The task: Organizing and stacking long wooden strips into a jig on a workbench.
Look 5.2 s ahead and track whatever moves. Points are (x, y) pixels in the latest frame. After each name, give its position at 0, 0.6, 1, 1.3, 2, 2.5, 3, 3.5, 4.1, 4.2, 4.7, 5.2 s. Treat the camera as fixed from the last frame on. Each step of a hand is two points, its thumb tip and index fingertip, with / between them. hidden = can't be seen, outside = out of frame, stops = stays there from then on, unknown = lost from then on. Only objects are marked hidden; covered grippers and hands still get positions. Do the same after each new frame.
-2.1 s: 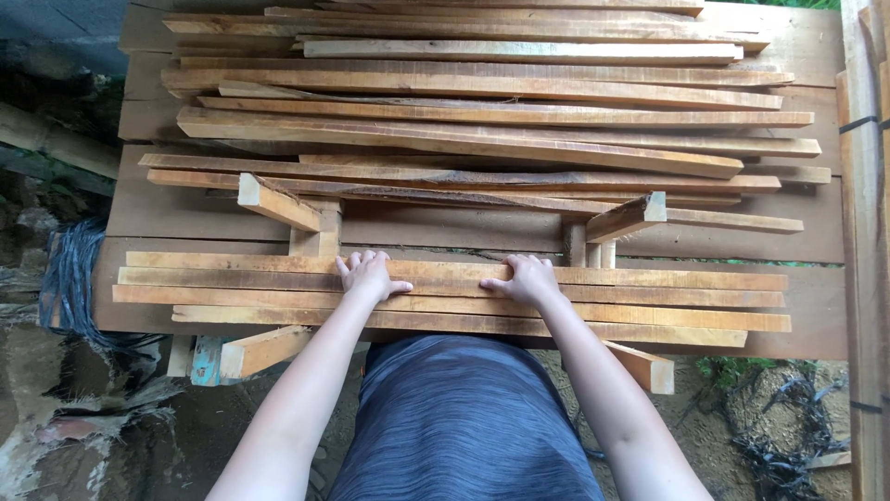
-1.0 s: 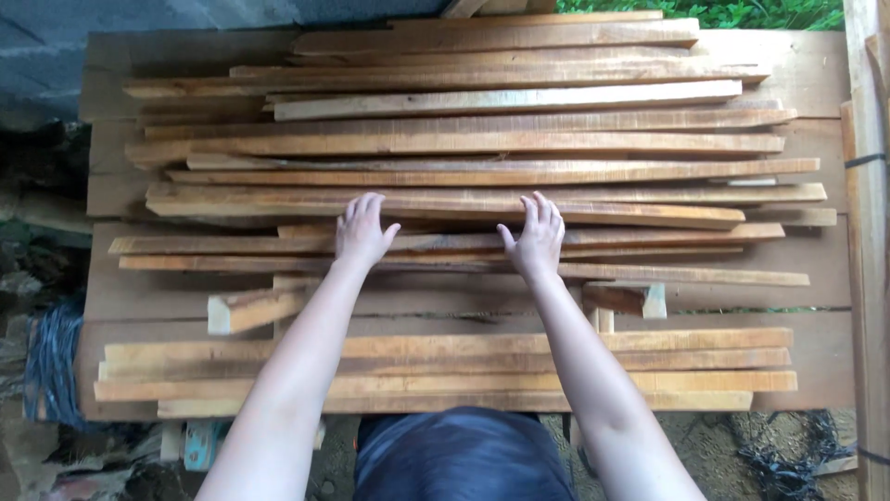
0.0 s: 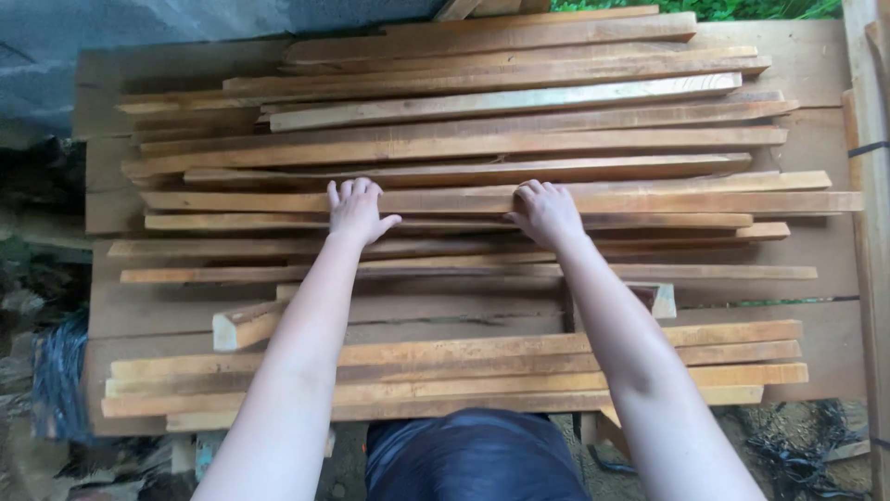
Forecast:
orange-tan wooden strip: (501, 202) (468, 375) (450, 429) (449, 410) (442, 412) (443, 406) (454, 419) (446, 413) (447, 415) (446, 413) (440, 436) (441, 427)
left hand: (395, 219)/(377, 195) (365, 361)/(341, 328) (373, 423)/(357, 398) (367, 409)/(356, 388) (363, 406)/(357, 381) (389, 397)/(384, 377) (407, 414)/(395, 383) (406, 415)/(395, 379) (411, 404)/(402, 379) (410, 403)/(402, 379) (404, 403)/(402, 396) (425, 422)/(406, 371)
right hand: (514, 218)/(520, 194) (537, 363)/(545, 333) (500, 423)/(502, 397) (489, 407)/(491, 383) (481, 406)/(483, 383) (482, 395)/(483, 371) (465, 413)/(470, 389) (461, 409)/(474, 386) (456, 413)/(457, 390) (459, 410)/(460, 384) (456, 407)/(467, 397) (446, 396)/(463, 352)

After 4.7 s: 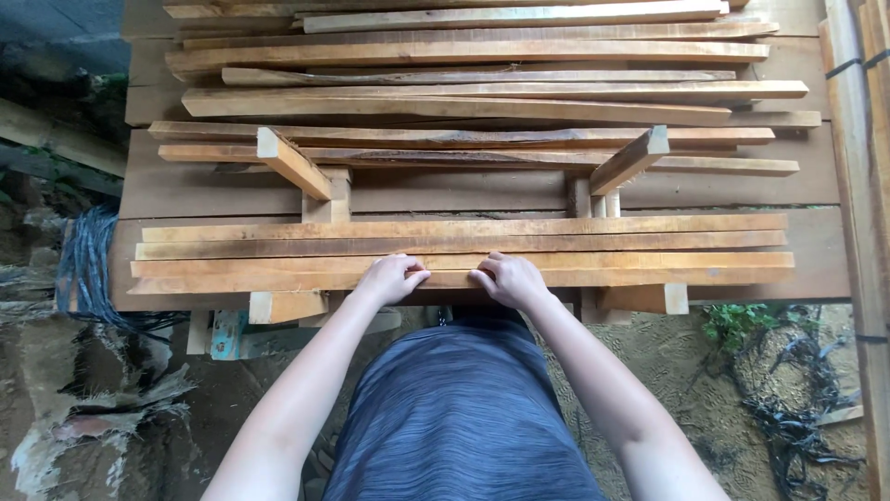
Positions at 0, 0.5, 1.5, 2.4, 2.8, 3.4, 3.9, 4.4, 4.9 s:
left hand: (424, 276)/(422, 276) (443, 297)/(426, 252) (435, 305)/(427, 268) (426, 295)/(426, 272) (434, 295)/(429, 277) (454, 285)/(437, 276) (432, 145)/(422, 112) (404, 111)/(399, 87) (397, 89)/(394, 58)
right hand: (473, 275)/(483, 274) (463, 273)/(480, 235) (476, 291)/(482, 268) (460, 290)/(469, 272) (456, 248)/(472, 218) (461, 218)/(465, 213) (524, 147)/(529, 103) (517, 101)/(527, 70) (541, 88)/(546, 58)

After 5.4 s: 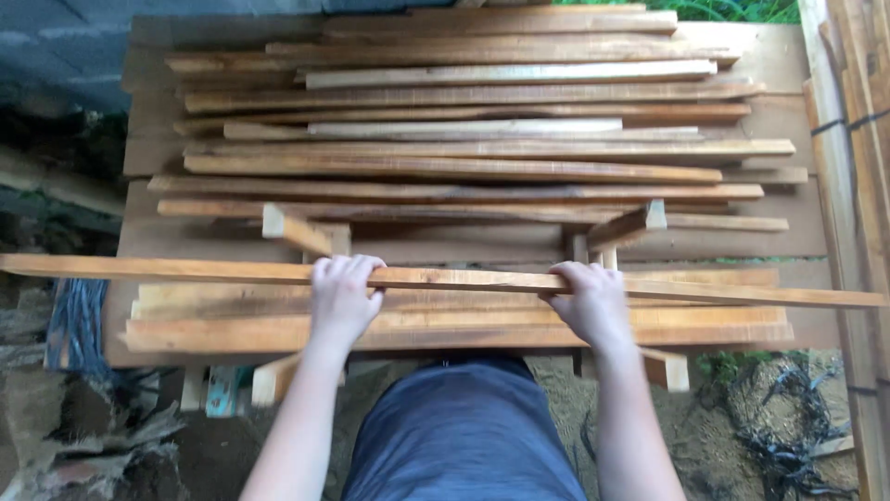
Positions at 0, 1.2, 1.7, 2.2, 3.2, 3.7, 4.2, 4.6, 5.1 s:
reddish wooden strip: (452, 278) (462, 327) (461, 321) (457, 327) (460, 287) (468, 266) stops
light tan wooden strip: (459, 294) (459, 294) (459, 294) (459, 294) (459, 294) (459, 294) (456, 288) (449, 307) (454, 324)
left hand: (378, 294)/(381, 268) (408, 341)/(391, 318) (406, 329)/(396, 308) (410, 341)/(394, 314) (412, 296)/(406, 285) (426, 307)/(416, 280) (426, 308)/(416, 280) (430, 319)/(419, 296) (431, 331)/(420, 294)
right hand: (553, 304)/(552, 275) (500, 333)/(517, 318) (490, 318)/(494, 310) (479, 335)/(488, 315) (483, 298)/(489, 283) (482, 274)/(487, 256) (474, 298)/(481, 276) (470, 315)/(473, 293) (466, 329)/(469, 309)

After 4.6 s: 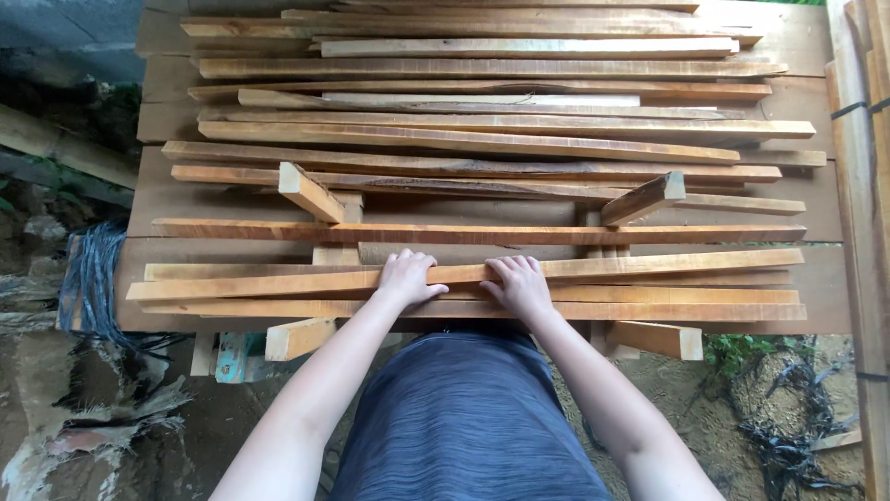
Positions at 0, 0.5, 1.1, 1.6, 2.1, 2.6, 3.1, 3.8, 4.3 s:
light tan wooden strip: (466, 274) (470, 291) (469, 294) (473, 290) stops
left hand: (443, 289)/(433, 268) (444, 302)/(433, 266) (444, 309)/(437, 283) (444, 307)/(436, 268) (445, 308)/(437, 272) (445, 307)/(437, 279) (443, 307)/(436, 277) (443, 310)/(436, 273) (437, 321)/(434, 270)
right hand: (485, 285)/(488, 264) (480, 300)/(484, 281) (476, 309)/(485, 284) (475, 303)/(487, 283) (474, 297)/(477, 281) (471, 302)/(478, 283) (480, 296)/(481, 280) (472, 298)/(476, 282) (467, 274)/(480, 260)

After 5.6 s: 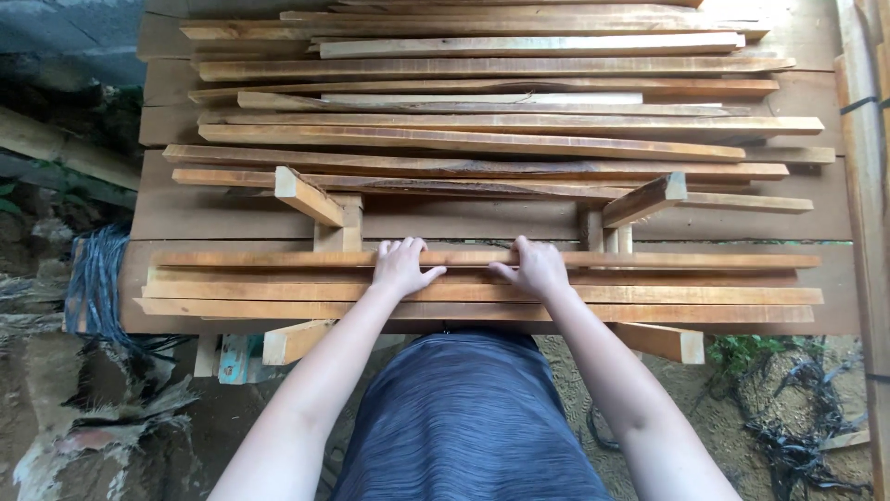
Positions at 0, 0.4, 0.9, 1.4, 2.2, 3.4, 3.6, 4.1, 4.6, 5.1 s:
reddish wooden strip: (484, 259) (479, 272) (477, 277) (476, 276) (474, 277) (476, 276) (475, 277) (477, 280) (483, 299) (483, 299)
thin wooden strip with bark edge: (491, 188) (491, 188) (491, 188) (491, 188) (491, 188) (491, 188) (491, 188) (491, 188) (493, 197) (485, 135)
left hand: (442, 271)/(423, 252) (444, 295)/(425, 264) (430, 326)/(422, 266) (431, 326)/(423, 267) (431, 327)/(422, 269) (428, 327)/(420, 267) (429, 327)/(420, 267) (451, 301)/(424, 274) (418, 222)/(413, 191) (413, 154)/(409, 145)
right hand: (494, 266)/(517, 253) (490, 281)/(499, 263) (476, 324)/(492, 266) (487, 326)/(494, 266) (484, 327)/(491, 268) (457, 284)/(494, 283) (456, 284)/(493, 284) (467, 277)/(493, 278) (523, 206)/(517, 195) (514, 156)/(521, 149)

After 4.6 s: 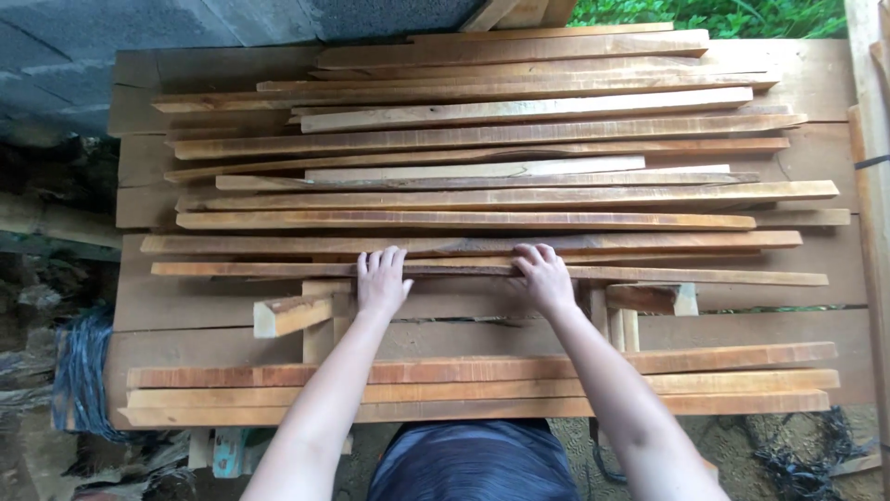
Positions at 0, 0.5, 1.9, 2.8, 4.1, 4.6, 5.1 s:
thin wooden strip with bark edge: (487, 269) (476, 203) (483, 198) (475, 249) stops
brown wooden strip with pointed end: (489, 134) (489, 134) (489, 134) (489, 134) (477, 153) (475, 291) (459, 387)
left hand: (410, 284)/(403, 252) (401, 219)/(396, 211) (426, 237)/(411, 209) (424, 202)/(404, 182) (383, 165)/(384, 140) (418, 314)/(407, 276) (406, 396)/(400, 372)
right hand: (518, 274)/(512, 263) (509, 220)/(516, 215) (501, 237)/(515, 214) (500, 195)/(518, 173) (541, 170)/(544, 147) (556, 308)/(559, 276) (505, 402)/(502, 376)

